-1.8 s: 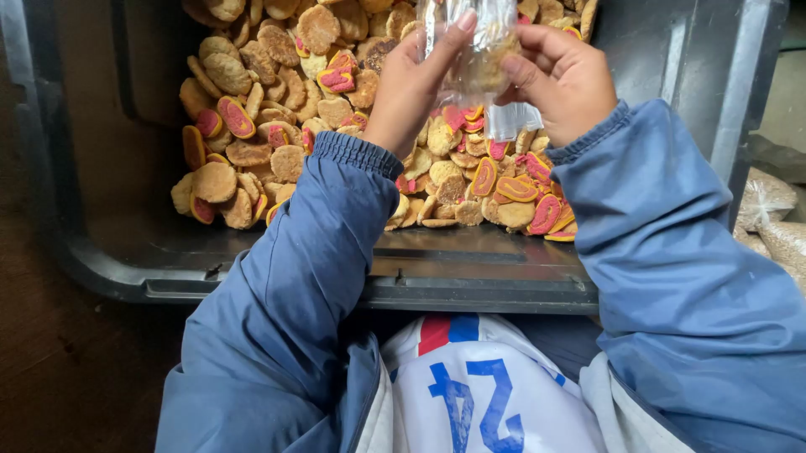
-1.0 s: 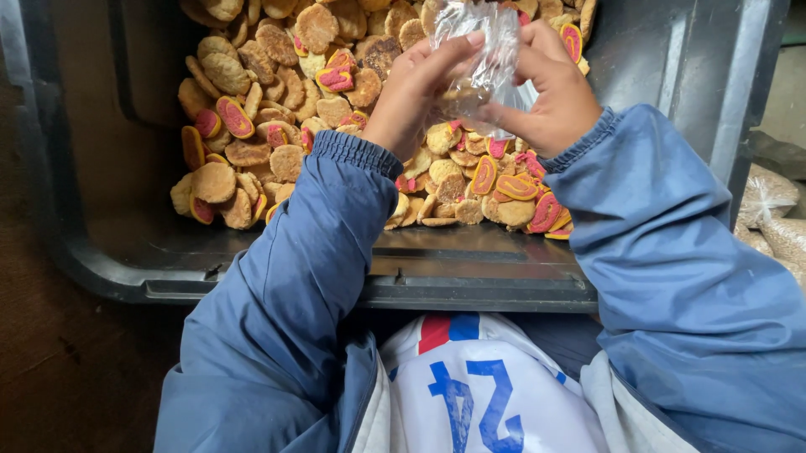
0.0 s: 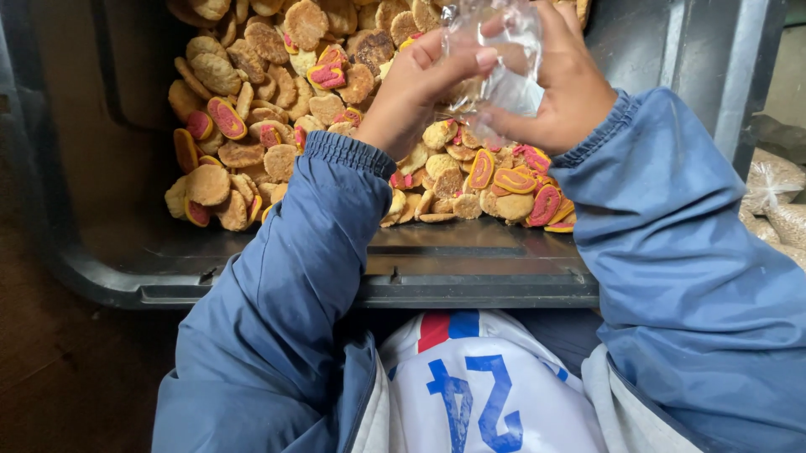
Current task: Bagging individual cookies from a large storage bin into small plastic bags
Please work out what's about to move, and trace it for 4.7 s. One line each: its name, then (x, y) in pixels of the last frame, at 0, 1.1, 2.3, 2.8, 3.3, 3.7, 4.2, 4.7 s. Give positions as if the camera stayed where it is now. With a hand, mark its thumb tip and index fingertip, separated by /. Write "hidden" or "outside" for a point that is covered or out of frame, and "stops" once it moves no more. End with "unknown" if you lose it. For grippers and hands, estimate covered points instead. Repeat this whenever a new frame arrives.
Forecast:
clear plastic bag of cookies: (489, 65) (461, 40) (459, 29) (461, 36) (446, 33) (442, 35) (457, 20) (459, 38)
pale round cookie: hidden hidden (488, 25) (446, 57) (426, 69) (420, 74) (423, 65) (441, 81)
pale yellow round cookie: hidden hidden hidden hidden hidden hidden (513, 30) (487, 25)
left hand: (492, 61)/(499, 43) (449, 40)/(437, 45) (435, 1)/(464, 18) (447, 18)/(462, 34) (436, 15)/(432, 37) (435, 18)/(434, 38) (430, 8)/(420, 33) (453, 12)/(430, 51)
right hand: (477, 115)/(477, 63) (375, 161)/(379, 144) (520, 48)/(521, 12) (471, 54)/(474, 14) (429, 126)/(419, 114) (404, 129)/(404, 120) (514, 52)/(507, 25) (524, 35)/(517, 4)

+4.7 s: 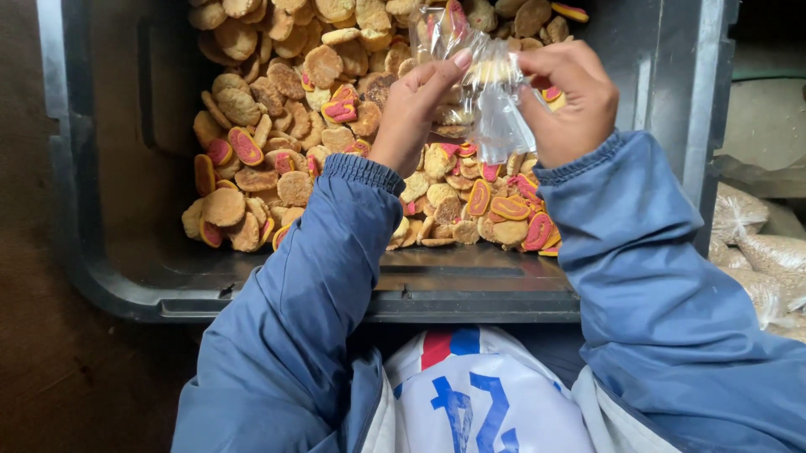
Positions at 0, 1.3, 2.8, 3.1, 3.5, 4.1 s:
clear plastic bag of cookies: (469, 82) (488, 106) (466, 73) (466, 72) (474, 73) (470, 83)
pale round cookie: (453, 116) (472, 135) (450, 105) (452, 105) (453, 108) (457, 120)
pale yellow round cookie: (491, 72) (460, 100) (448, 85) (452, 86) (455, 87) (460, 100)
browned round cookie: hidden hidden (566, 43) (537, 51) (531, 75) (521, 47)
left hand: (466, 61)/(444, 92) (495, 97)/(489, 86) (450, 54)/(443, 51) (454, 55)/(443, 57) (458, 57)/(447, 62) (469, 68)/(475, 86)
right hand: (522, 80)/(516, 57) (491, 87)/(488, 74) (588, 32)/(580, 26) (554, 41)/(549, 11) (547, 54)/(532, 10) (529, 61)/(537, 37)

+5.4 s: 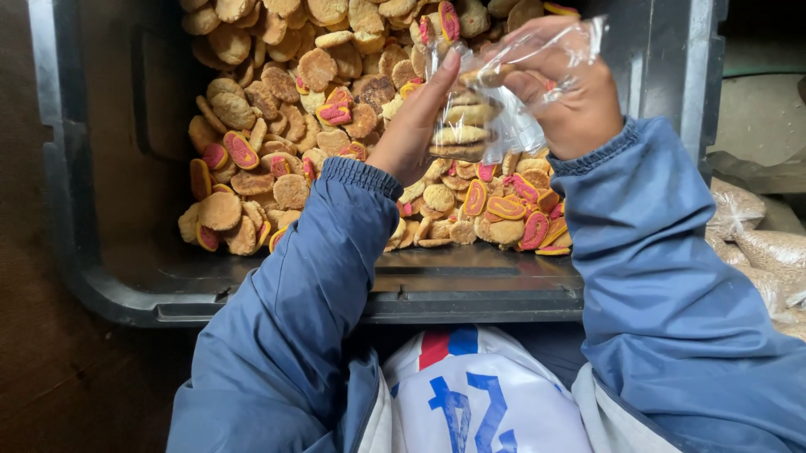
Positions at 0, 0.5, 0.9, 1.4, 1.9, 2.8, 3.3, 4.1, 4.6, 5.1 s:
clear plastic bag of cookies: (479, 101) (481, 102) (456, 90) (457, 98) (461, 90) (472, 81) (458, 70) (485, 108) (478, 107) (464, 108)
pale round cookie: (460, 135) (461, 142) (438, 124) (439, 133) (431, 124) (432, 128) (421, 115) (446, 139) (447, 140) (449, 148)
pale yellow round cookie: (467, 115) (468, 123) (441, 104) (444, 113) (436, 102) (436, 107) (424, 94) (454, 120) (454, 121) (456, 130)
browned round cookie: (485, 78) (474, 86) (437, 61) (443, 70) (429, 65) (433, 69) (421, 59) (461, 88) (457, 87) (459, 98)
large yellow round cookie: hidden hidden hidden hidden hidden hidden (617, 22) (503, 115) (496, 57) (460, 70)
left hand: (456, 55)/(499, 76) (455, 65)/(504, 82) (411, 37)/(469, 66) (432, 51)/(473, 59) (413, 45)/(450, 58) (400, 42)/(457, 53) (384, 36)/(431, 39) (444, 54)/(484, 78) (444, 55)/(485, 86) (430, 51)/(491, 81)
right hand: (507, 74)/(489, 71) (524, 41)/(513, 20) (497, 65)/(481, 39) (508, 42)/(497, 37) (438, 156)/(432, 150) (447, 218)/(430, 208) (661, 44)/(656, 4) (520, 108)/(537, 103) (532, 64)/(529, 36) (485, 67)/(473, 49)

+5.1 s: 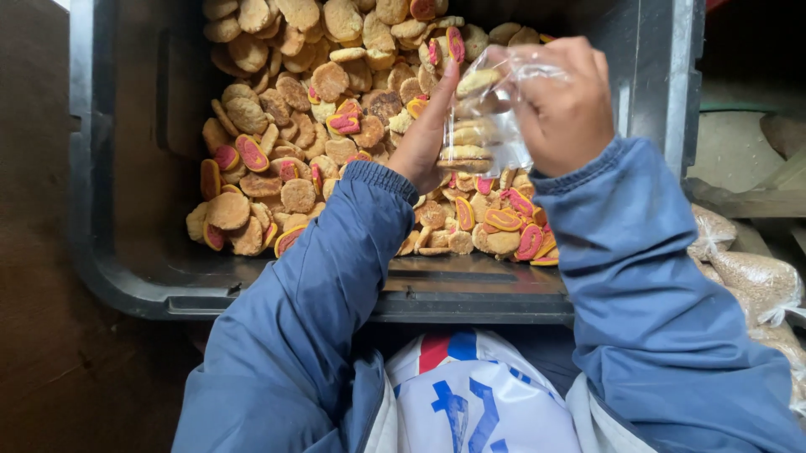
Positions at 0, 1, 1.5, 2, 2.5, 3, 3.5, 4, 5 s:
clear plastic bag of cookies: (481, 116) (469, 124) (470, 112) (504, 133) (511, 103) (525, 123) (512, 109) (514, 147) (468, 136)
browned round cookie: (476, 107) (462, 111) (454, 113) hidden hidden hidden hidden hidden hidden
large yellow round cookie: (480, 82) (458, 90) (448, 94) (472, 120) (466, 116) (463, 116) hidden hidden hidden
left hand: (455, 63)/(504, 94) (448, 78)/(486, 75) (398, 62)/(471, 95) (484, 147)/(481, 41) (506, 139)/(497, 98) (490, 148)/(481, 104) (484, 128)/(486, 112) (492, 177)/(494, 166) (480, 112)/(462, 99)
right hand: (503, 80)/(492, 63) (465, 112)/(466, 109) (497, 85)/(505, 85) (564, 97)/(554, 90) (497, 153)/(530, 62) (504, 151)/(519, 75) (497, 136)/(499, 80) (533, 108)/(519, 118) (475, 133)/(477, 132)

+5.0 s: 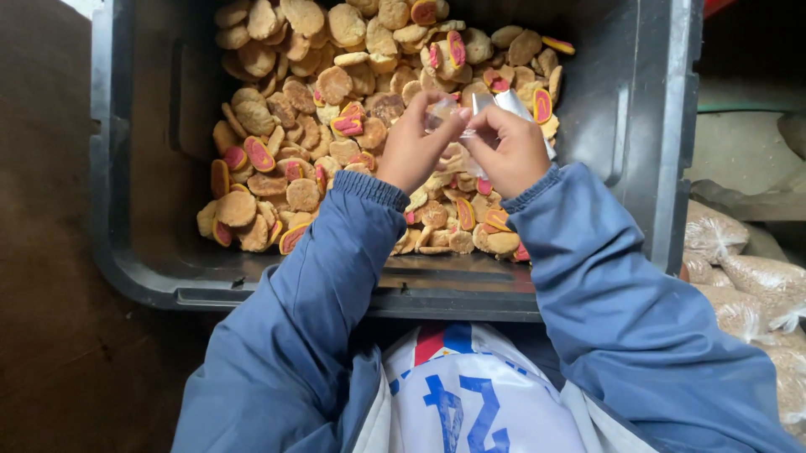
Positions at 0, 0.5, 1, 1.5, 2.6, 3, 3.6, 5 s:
clear plastic bag of cookies: (458, 138) (450, 152) (450, 148) (443, 158) (445, 155) (443, 167) stops
left hand: (467, 115)/(453, 102) (453, 123)/(451, 111) (408, 120)/(437, 106) (431, 134)/(459, 110) (435, 137)/(465, 103) (445, 130)/(468, 110) (431, 129)/(465, 99) (431, 134)/(469, 105)
right hand: (466, 135)/(468, 134) (463, 134)/(476, 134) (495, 126)/(492, 124) (387, 248)/(389, 231) (452, 147)/(459, 140) (460, 159)/(460, 153) (399, 219)/(399, 219) (393, 237)/(386, 226)

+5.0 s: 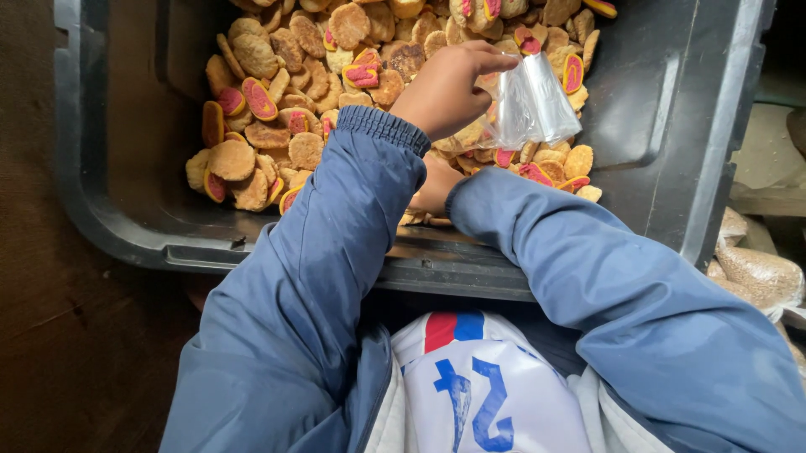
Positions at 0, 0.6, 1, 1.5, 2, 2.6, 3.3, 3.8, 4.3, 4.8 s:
clear plastic bag of cookies: (479, 123) (460, 128) (469, 127) (465, 126) (470, 122) (468, 129) (471, 129) (475, 132) (475, 122) (479, 123)
left hand: (472, 90)/(519, 59) (467, 87)/(513, 51) (481, 85)/(513, 51) (487, 86)/(508, 49) (469, 83)/(510, 49) (474, 95)/(516, 52) (483, 92)/(517, 54) (473, 100)/(520, 65) (467, 80)/(511, 38) (470, 85)/(518, 46)
right hand: (407, 205)/(400, 193) (492, 169)/(479, 133) (480, 106)/(482, 93) (486, 92)/(481, 113) (424, 195)/(403, 194) (531, 104)/(536, 95) (492, 102)/(490, 99) (494, 119)/(509, 94) (429, 172)/(434, 181) (408, 224)/(397, 192)

